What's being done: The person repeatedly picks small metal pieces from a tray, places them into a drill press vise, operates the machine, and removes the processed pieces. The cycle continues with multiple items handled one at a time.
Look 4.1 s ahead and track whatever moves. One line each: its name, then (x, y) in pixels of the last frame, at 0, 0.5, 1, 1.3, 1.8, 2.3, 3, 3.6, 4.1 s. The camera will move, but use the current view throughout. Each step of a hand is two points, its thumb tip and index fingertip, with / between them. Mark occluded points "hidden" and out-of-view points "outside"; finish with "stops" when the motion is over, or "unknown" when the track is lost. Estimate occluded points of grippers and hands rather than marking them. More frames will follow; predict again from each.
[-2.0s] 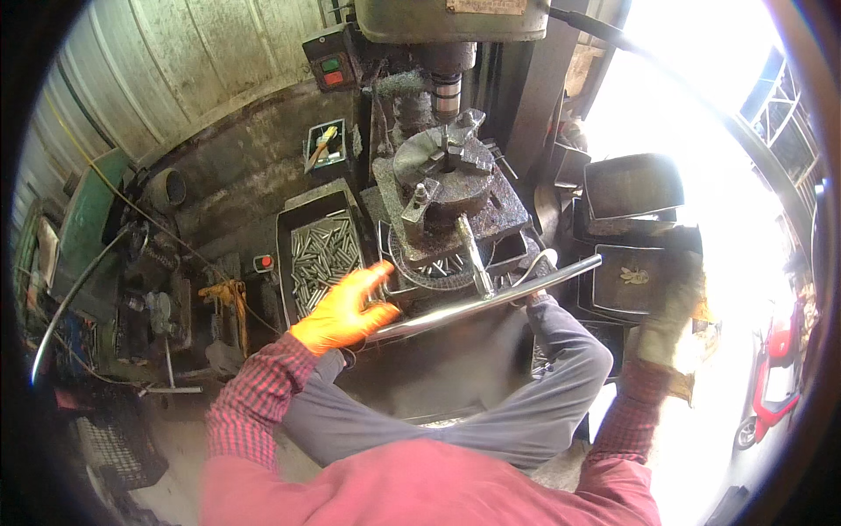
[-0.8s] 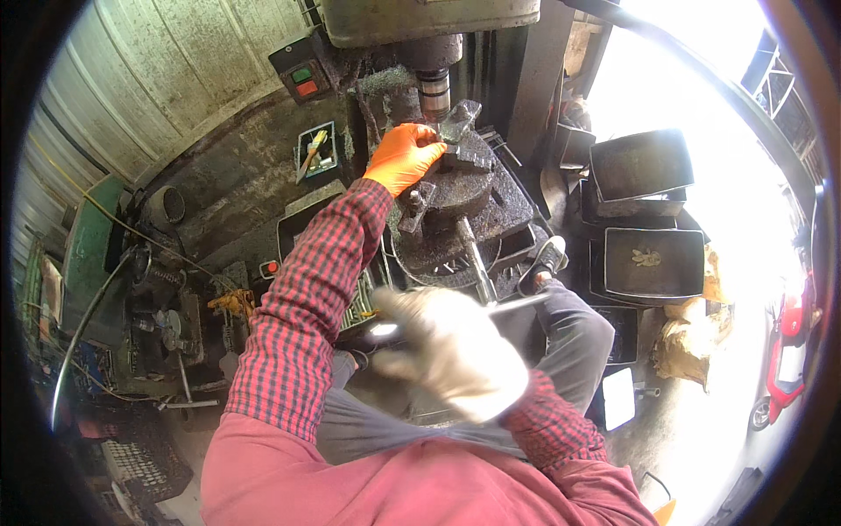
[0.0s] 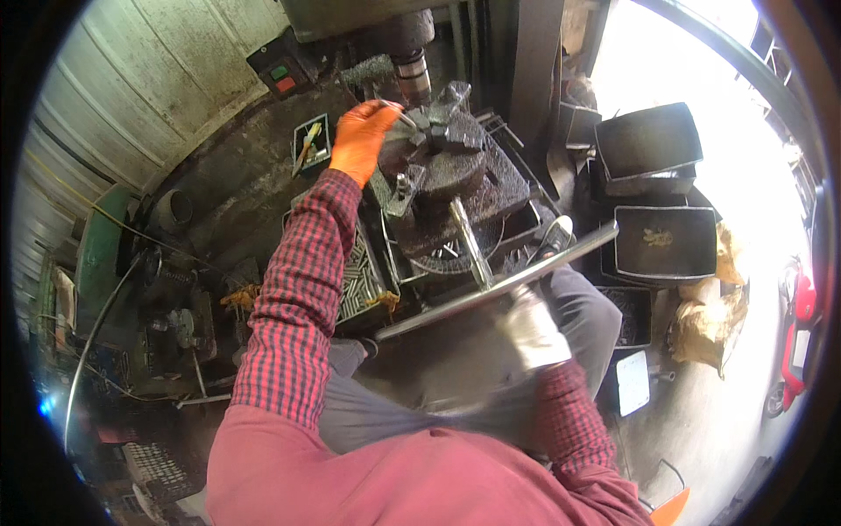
steel T-handle chuck wrench: (490, 289) (490, 288) (490, 288) (490, 288) (488, 292) (493, 292) (488, 291) (497, 287) (511, 293)
small steel pin: (405, 118) (375, 110) (410, 112) (420, 117) (429, 120) stops
left hand: (396, 109)/(398, 113) (375, 124)/(376, 113) (410, 113)/(412, 110) (422, 124)/(423, 119) (430, 131)/(429, 129) (432, 130)/(430, 129) (365, 244)/(370, 238) (395, 313)/(399, 331) (307, 167)/(284, 156)
right hand: (493, 317)/(498, 287) (497, 338)/(502, 302) (502, 347)/(505, 313) (506, 355)/(509, 311) (423, 314)/(420, 303) (443, 303)/(446, 281) (556, 206)/(589, 221) (566, 250)/(575, 237) (570, 265)/(578, 251)

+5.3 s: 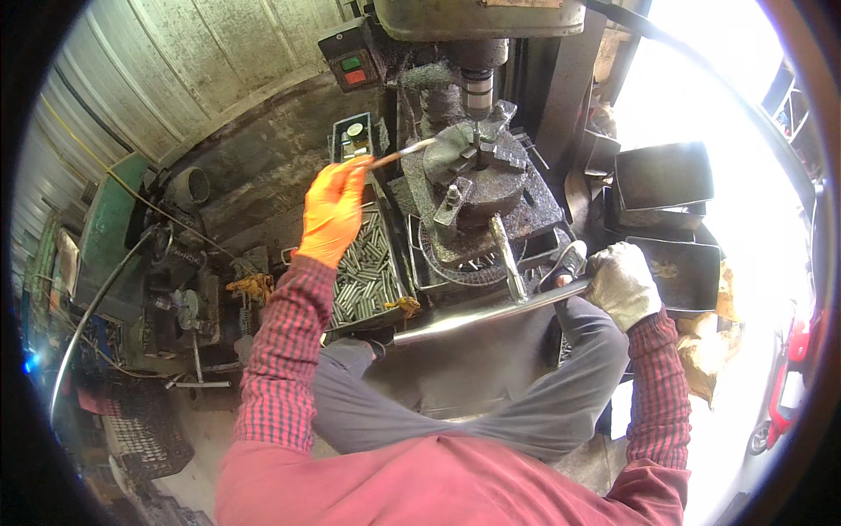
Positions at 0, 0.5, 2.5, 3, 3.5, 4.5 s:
long drill press feed lever: (749, 116) (749, 116) hidden hidden hidden (720, 179)
small wooden-handled oil brush: (398, 155) (338, 137) (345, 144) stops
left hand: (362, 172)/(365, 162) (323, 148)/(325, 144) (350, 245)/(334, 228) stops

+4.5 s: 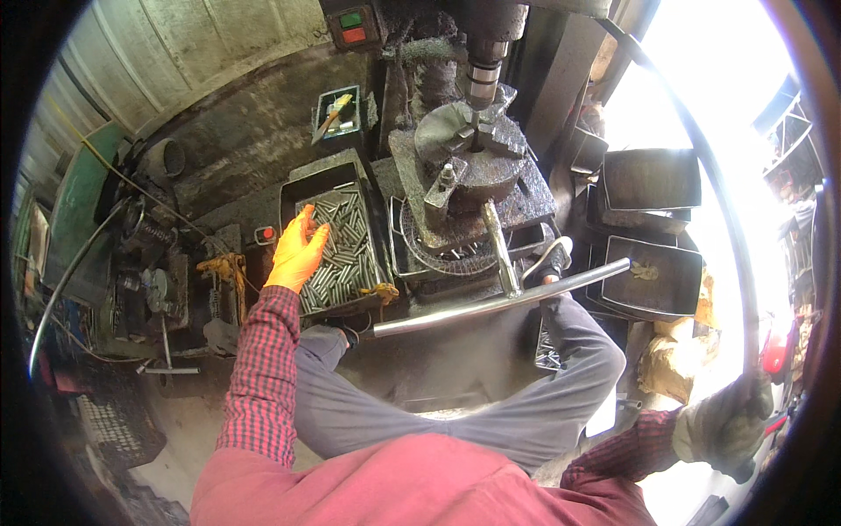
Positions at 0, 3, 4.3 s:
long drill press feed lever: (720, 187) hidden (788, 140)
left hand: (325, 228)/(308, 208) (325, 222)/(310, 199) (405, 322)/(399, 288)

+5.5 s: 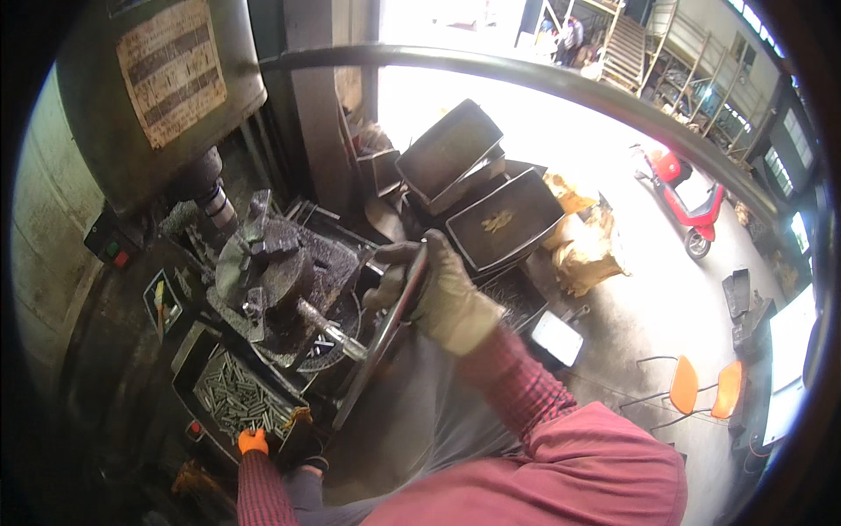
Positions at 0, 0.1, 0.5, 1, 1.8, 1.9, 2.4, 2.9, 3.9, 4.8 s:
steel T-handle chuck wrench: (369, 352) (371, 354) (368, 360) (388, 349) (375, 356) (376, 355) (374, 357) (372, 356) (375, 351) (389, 348)
small steel pin: hidden hidden (269, 418) (197, 357) (240, 243) stops
left hand: (263, 431)/(256, 434) (268, 428)/(261, 432) (268, 418)/(263, 420) (183, 354)/(191, 344) (248, 247)/(248, 244) (252, 250)/(251, 248) (257, 247)/(250, 248) (257, 248)/(251, 249) (319, 415)/(332, 435) (153, 322)/(151, 320)
right hand: (445, 227)/(386, 254) (438, 232)/(385, 256) (424, 221)/(366, 264) (365, 348)/(360, 318) (428, 337)/(414, 318) (428, 329)/(414, 301) (339, 444)/(306, 416) (347, 374)/(299, 393) (388, 273)/(408, 268) (404, 268)/(422, 273)

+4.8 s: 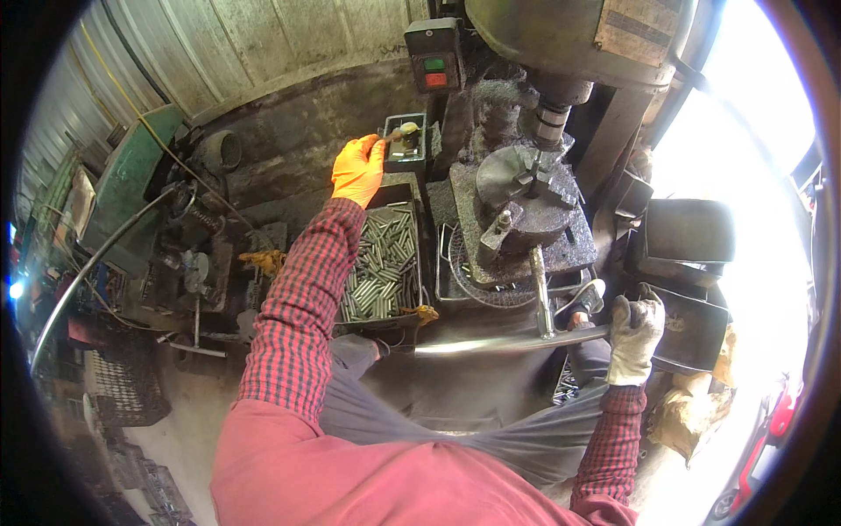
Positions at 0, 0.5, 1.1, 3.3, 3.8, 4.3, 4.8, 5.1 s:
long drill press feed lever: (769, 151) (769, 151) (769, 151) (754, 262) (749, 266) (738, 272) (732, 272) (730, 275)
small wooden-handled oil brush: (396, 134) (394, 160) (494, 154) (395, 143) stops
left hand: (380, 143)/(376, 140) (373, 166)/(370, 162) (463, 168)/(464, 156) (348, 232)/(337, 220) stops

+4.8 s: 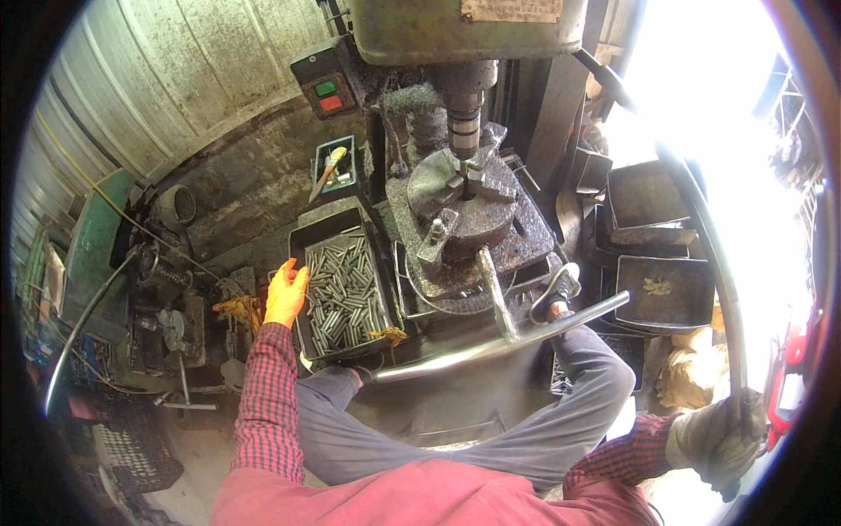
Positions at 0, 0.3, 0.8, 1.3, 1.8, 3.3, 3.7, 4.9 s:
long drill press feed lever: (706, 226) (704, 229) (718, 223) (725, 218) (730, 212) hidden hidden (766, 144)
left hand: (305, 269)/(293, 260) (306, 269)/(293, 259) (303, 267)/(291, 256) (303, 266)/(291, 255) (303, 266)/(291, 255) (303, 263)/(291, 252) (310, 273)/(300, 260) (462, 369)/(460, 338)
right hand: (740, 476)/(727, 464) (741, 468)/(730, 456) (771, 387)/(765, 408) (774, 379)/(774, 394) (786, 387)/(778, 388) unknown

